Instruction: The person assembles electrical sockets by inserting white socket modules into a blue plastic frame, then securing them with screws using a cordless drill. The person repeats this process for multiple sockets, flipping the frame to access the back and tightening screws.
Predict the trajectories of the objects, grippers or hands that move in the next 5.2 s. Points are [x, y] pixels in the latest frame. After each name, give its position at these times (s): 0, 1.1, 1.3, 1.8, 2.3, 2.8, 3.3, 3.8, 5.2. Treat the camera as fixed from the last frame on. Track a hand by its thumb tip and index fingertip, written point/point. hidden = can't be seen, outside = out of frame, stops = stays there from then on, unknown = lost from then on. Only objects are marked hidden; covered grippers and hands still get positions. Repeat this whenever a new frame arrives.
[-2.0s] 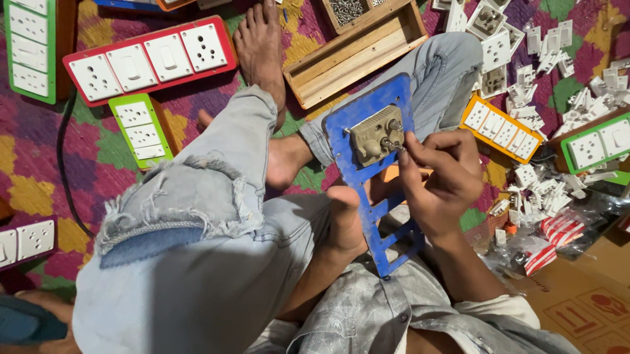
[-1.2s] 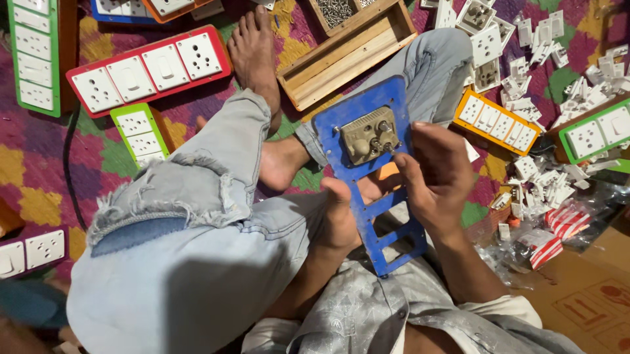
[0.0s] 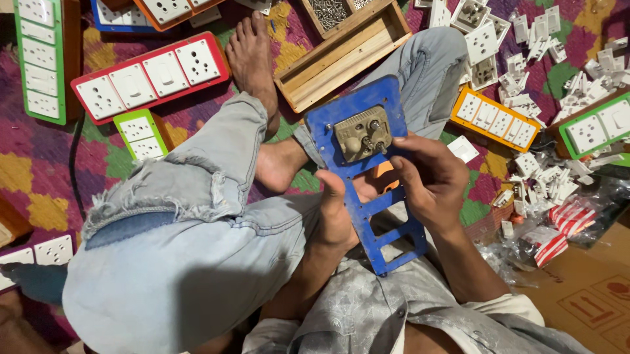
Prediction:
blue plastic frame with white socket: [367, 177] [370, 177] [369, 176] [346, 149] [339, 169] [331, 171] [333, 171] [341, 172] [322, 179]
left hand: [318, 173]/[392, 145] [322, 174]/[382, 130] [325, 177]/[388, 132] [345, 152]/[301, 120] [326, 149]/[318, 137] [320, 154]/[270, 114] [324, 151]/[278, 113] [336, 153]/[297, 114] [311, 167]/[258, 138]
right hand: [397, 158]/[401, 142] [396, 155]/[406, 143] [392, 151]/[400, 138] [370, 174]/[361, 140] [380, 140]/[363, 136] [329, 13]/[327, 13] outside [397, 60]/[399, 64] [337, 162]/[333, 157]

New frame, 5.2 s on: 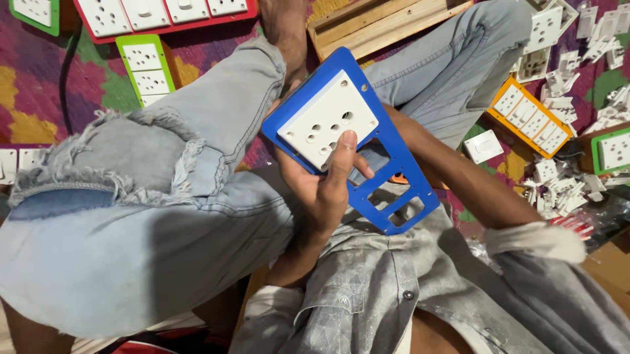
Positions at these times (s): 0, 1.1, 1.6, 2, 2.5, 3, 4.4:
blue plastic frame with white socket: [356, 149] [363, 147] [370, 148] [374, 149] [373, 147] [370, 146] [419, 135]
left hand: [348, 134]/[291, 91] [360, 127]/[323, 84] [367, 126]/[329, 79] [368, 125]/[335, 80] [368, 123]/[342, 89] [368, 120]/[341, 90] [365, 110]/[379, 99]
right hand: [357, 133]/[353, 128] [375, 162]/[372, 157] [383, 144]/[382, 136] [434, 79]/[438, 59] [398, 113]/[404, 113] [401, 113]/[396, 114] [478, 163]/[404, 104]

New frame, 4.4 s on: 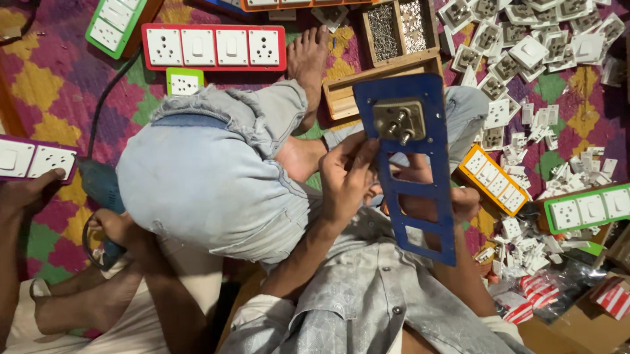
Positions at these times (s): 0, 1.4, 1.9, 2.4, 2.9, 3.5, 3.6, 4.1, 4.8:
blue plastic frame with white socket: [411, 167] [367, 145] [365, 143] [368, 146] [373, 148] [378, 153] [377, 152] [381, 155] [391, 156]
left hand: [370, 143]/[380, 137] [366, 158]/[349, 103] [357, 152]/[347, 106] [366, 157]/[356, 105] [372, 162]/[356, 104] [379, 193]/[364, 127] [380, 197]/[366, 129] [389, 197]/[376, 148] [393, 199]/[384, 161]
right hand: [456, 190]/[398, 145] [410, 43]/[413, 28] [403, 40]/[405, 36] [423, 31]/[420, 33] [439, 96]/[439, 88] [388, 143]/[391, 136] [388, 146]/[389, 140] [402, 161]/[393, 161] [401, 167]/[392, 174]

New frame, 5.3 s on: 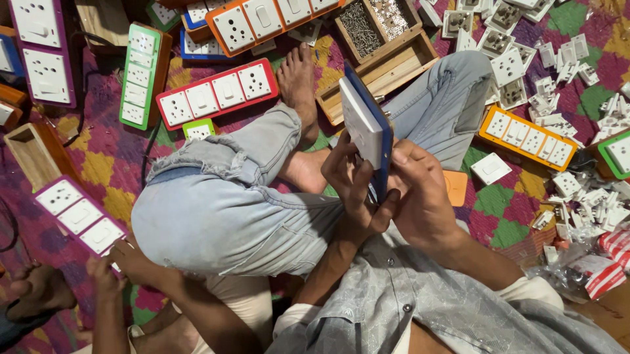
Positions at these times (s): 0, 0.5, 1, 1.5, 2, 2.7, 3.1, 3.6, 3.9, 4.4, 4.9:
blue plastic frame with white socket: [377, 152] [370, 152] [371, 153] [374, 151] [379, 161] [377, 172] [377, 173] [376, 175] stops
left hand: [395, 188]/[366, 163] [390, 190]/[362, 158] [391, 187]/[363, 155] [393, 185]/[366, 156] [370, 174]/[363, 116] [356, 167]/[371, 117] [363, 172]/[375, 117] [358, 167]/[375, 120] stops
right hand: [400, 156]/[392, 166] [387, 159]/[381, 160] [386, 156]/[379, 156] [387, 154]/[383, 158] [369, 120]/[389, 111] [383, 118]/[388, 111] [371, 112]/[384, 90] [385, 123]/[384, 115] [370, 123]/[393, 111] [379, 124]/[391, 117] [384, 124]/[391, 107]

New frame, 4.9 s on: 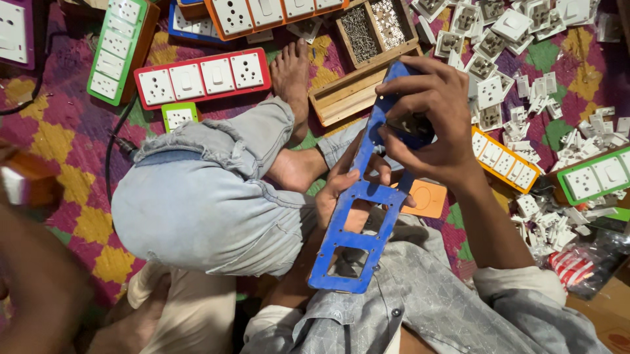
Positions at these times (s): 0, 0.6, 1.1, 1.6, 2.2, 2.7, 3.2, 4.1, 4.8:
blue plastic frame with white socket: [370, 181] [374, 183] [376, 181] [374, 181] [382, 192] stops
left hand: [354, 174]/[376, 126] [356, 175]/[376, 131] [359, 169]/[383, 127] [356, 167]/[375, 126] [361, 171]/[394, 132] [362, 174]/[397, 135] [364, 178]/[398, 137] [366, 178]/[404, 138] [366, 177]/[404, 140]
right hand: [385, 129]/[396, 113] [387, 132]/[395, 122] [381, 116]/[401, 110] [391, 137]/[389, 122] [412, 160]/[403, 139] [429, 172]/[423, 144] [424, 171]/[422, 139] [422, 170]/[416, 137] [423, 169]/[415, 135]

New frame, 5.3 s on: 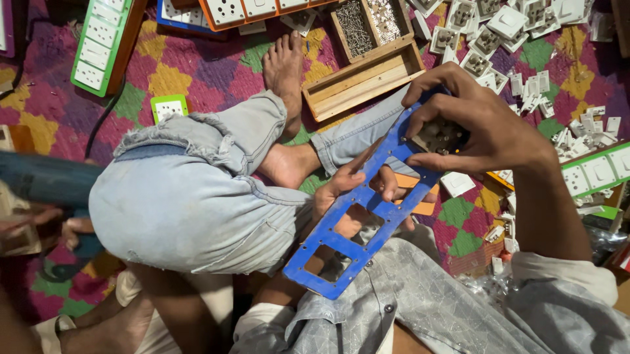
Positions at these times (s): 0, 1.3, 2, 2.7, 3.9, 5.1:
blue plastic frame with white socket: [373, 192] [426, 54] outside [262, 60] [230, 74] [250, 39]
left hand: [353, 169]/[396, 142] [330, 116]/[329, 72] [302, 37]/[308, 1] [322, 84]/[308, 49] [321, 84]/[329, 67] [316, 84]/[307, 59]
right hand: [414, 169]/[411, 134] [474, 115]/[389, 121] [391, 14]/[353, 39] [351, 60]/[346, 56] [331, 106]/[342, 90] [353, 36]/[357, 33]

